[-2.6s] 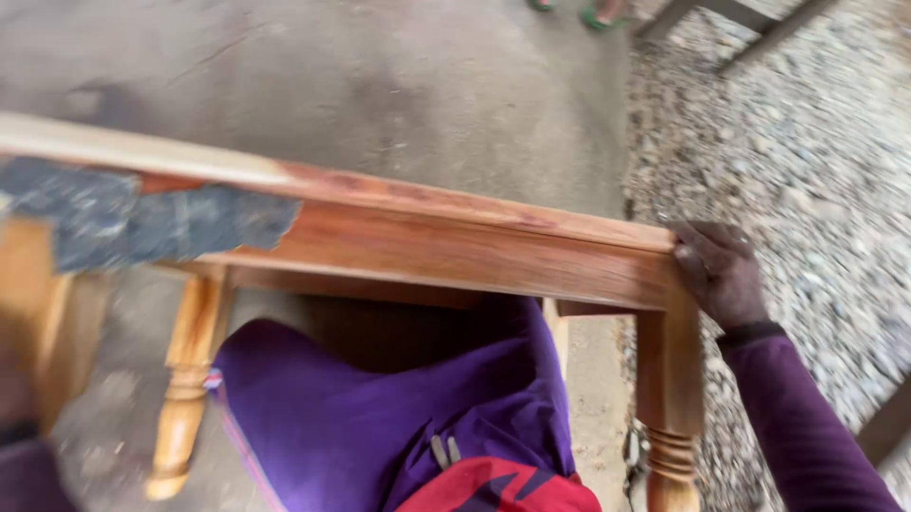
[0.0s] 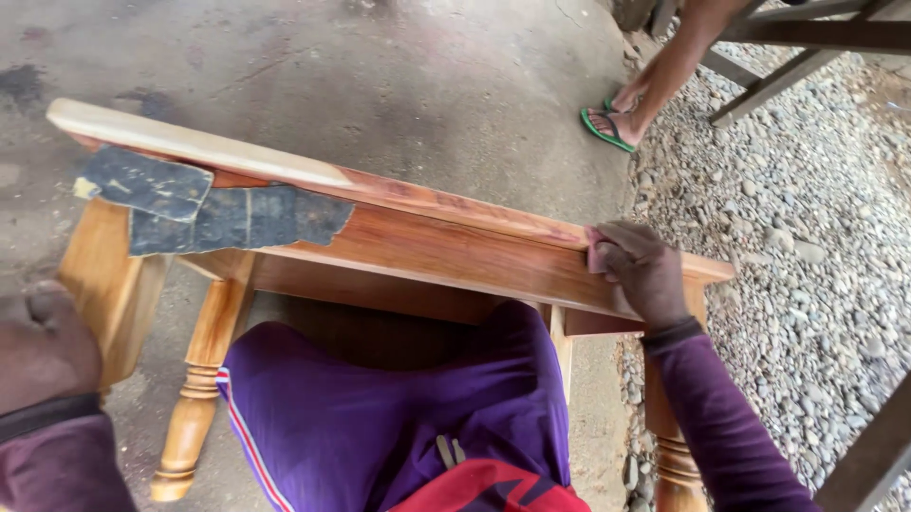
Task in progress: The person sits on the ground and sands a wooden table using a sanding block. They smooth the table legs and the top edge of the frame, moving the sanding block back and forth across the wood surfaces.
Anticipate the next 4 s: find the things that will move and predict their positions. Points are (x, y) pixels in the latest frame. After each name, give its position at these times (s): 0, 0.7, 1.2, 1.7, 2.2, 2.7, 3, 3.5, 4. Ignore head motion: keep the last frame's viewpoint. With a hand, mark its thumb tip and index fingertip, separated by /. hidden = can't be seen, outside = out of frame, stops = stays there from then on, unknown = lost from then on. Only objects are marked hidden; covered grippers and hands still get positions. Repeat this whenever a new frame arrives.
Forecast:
small pink sanding block: (596, 252) (347, 196) (272, 175) (346, 192) (351, 189) (353, 180) (360, 161) (350, 176) (299, 164)
right hand: (602, 247)/(595, 229) (344, 184)/(347, 185) (269, 162)/(288, 172) (337, 177)/(342, 188) (345, 189)/(354, 180) (362, 192)/(377, 184) (368, 195)/(372, 173) (351, 190)/(365, 181) (302, 177)/(311, 164)

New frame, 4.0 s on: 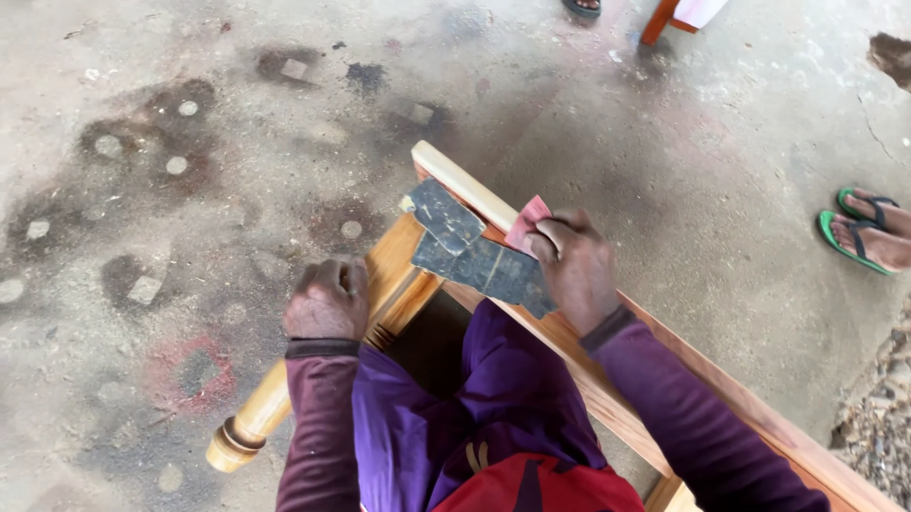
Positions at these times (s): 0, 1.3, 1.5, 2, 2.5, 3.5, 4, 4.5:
small pink sanding block: (528, 225) (531, 220) (464, 168) (587, 260) (560, 234) (612, 297) (614, 302) (606, 293)
right hand: (525, 236)/(537, 228) (520, 237)/(535, 232) (462, 187)/(474, 185) (584, 274)/(583, 270) (564, 255)/(566, 254) (609, 326)/(624, 309) (605, 317)/(623, 306) (604, 309)/(614, 300)

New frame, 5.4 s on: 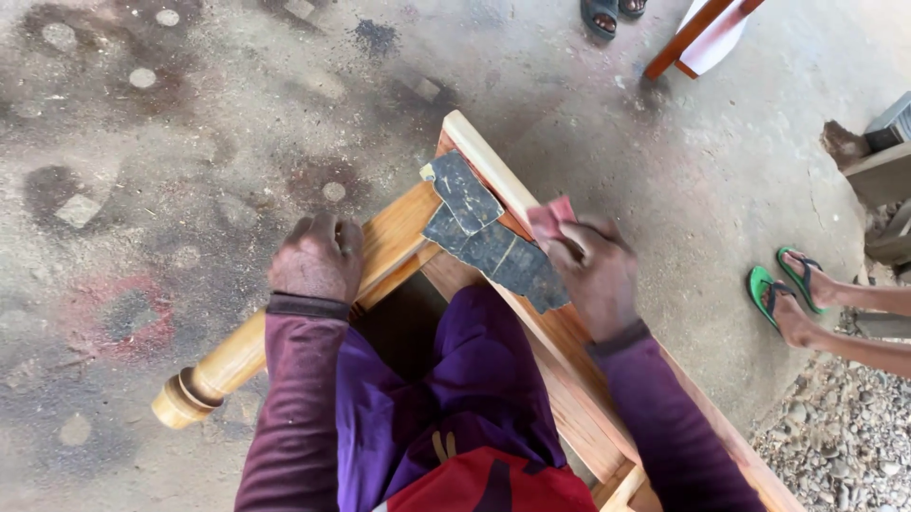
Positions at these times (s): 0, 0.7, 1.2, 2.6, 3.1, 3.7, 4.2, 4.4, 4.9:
small pink sanding block: (549, 218) (543, 217) (543, 239) (514, 202) (501, 185) (504, 190) (492, 191) (494, 183) (501, 188)
dark gray sandpaper sheets: (487, 236) (487, 236) (487, 236) (476, 227) (482, 243) (478, 268) (541, 300) (548, 302) (527, 290)
left hand: (345, 222)/(336, 231) (343, 219)/(333, 235) (339, 221)/(331, 241) (418, 166)/(398, 161) (451, 233)/(439, 238) (462, 257)/(451, 249) (537, 286)/(502, 253) (537, 279)/(516, 250) (514, 269)/(495, 244)
right hand: (548, 241)/(561, 227) (537, 226)/(553, 223) (538, 238)/(554, 221) (513, 203)/(528, 187) (499, 185)/(513, 165) (499, 187)/(514, 171) (489, 186)/(494, 180) (495, 183)/(500, 171) (501, 185)/(509, 170)

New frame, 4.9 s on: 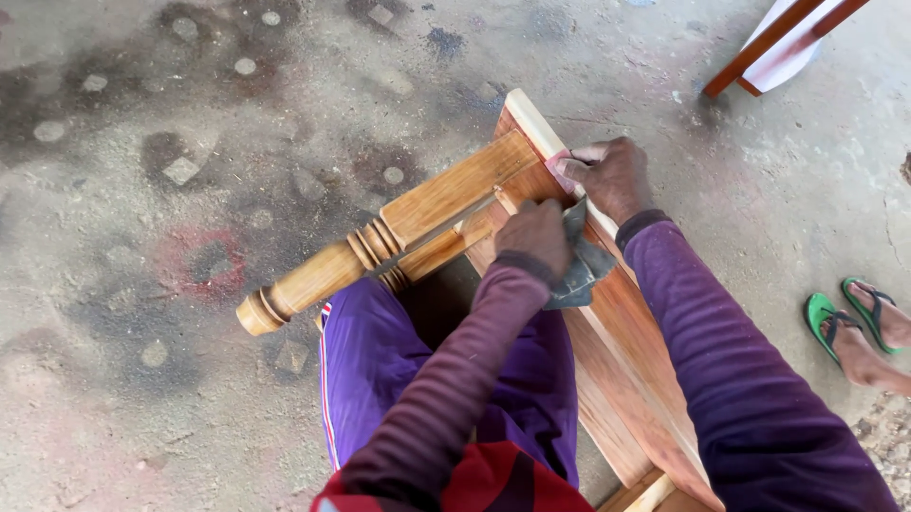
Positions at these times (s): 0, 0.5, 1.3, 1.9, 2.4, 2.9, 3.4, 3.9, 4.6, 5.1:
small pink sanding block: (561, 169) (558, 163) (561, 164) (601, 242) (543, 165) (556, 179) (592, 228) (570, 205) (572, 213) (705, 354)
dark gray sandpaper sheets: (576, 260) (453, 279) (494, 263) (488, 270) stops
left hand: (565, 244)/(550, 220) (462, 276)/(451, 272) (495, 276)/(472, 272) (426, 194)/(403, 200) (432, 198)/(407, 204) (425, 201)/(404, 207) (423, 198)/(406, 202) stops
right hand: (561, 165)/(570, 154) (557, 161)/(564, 153) (562, 157)/(571, 143) (593, 244)/(602, 228) (543, 172)/(555, 164) (547, 178)/(556, 168) (591, 232)/(599, 220) (575, 187)/(570, 191) (582, 199)/(583, 195) (694, 357)/(699, 344)

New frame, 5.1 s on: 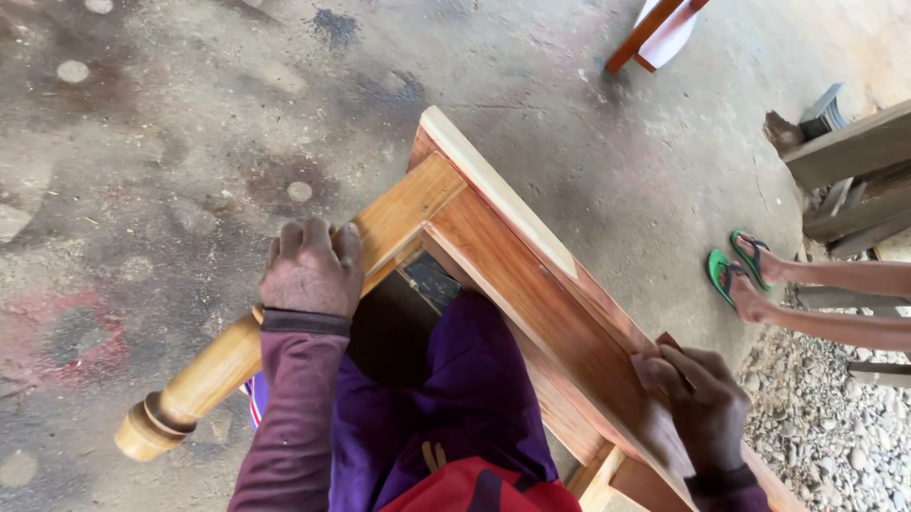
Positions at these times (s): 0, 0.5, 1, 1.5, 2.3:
small pink sanding block: (659, 353) (584, 280) (563, 262) (484, 177) (428, 120)
right hand: (649, 357)/(652, 343) (588, 293)/(597, 278) (562, 263)/(566, 255) (486, 179)/(493, 166) (442, 118)/(452, 102)

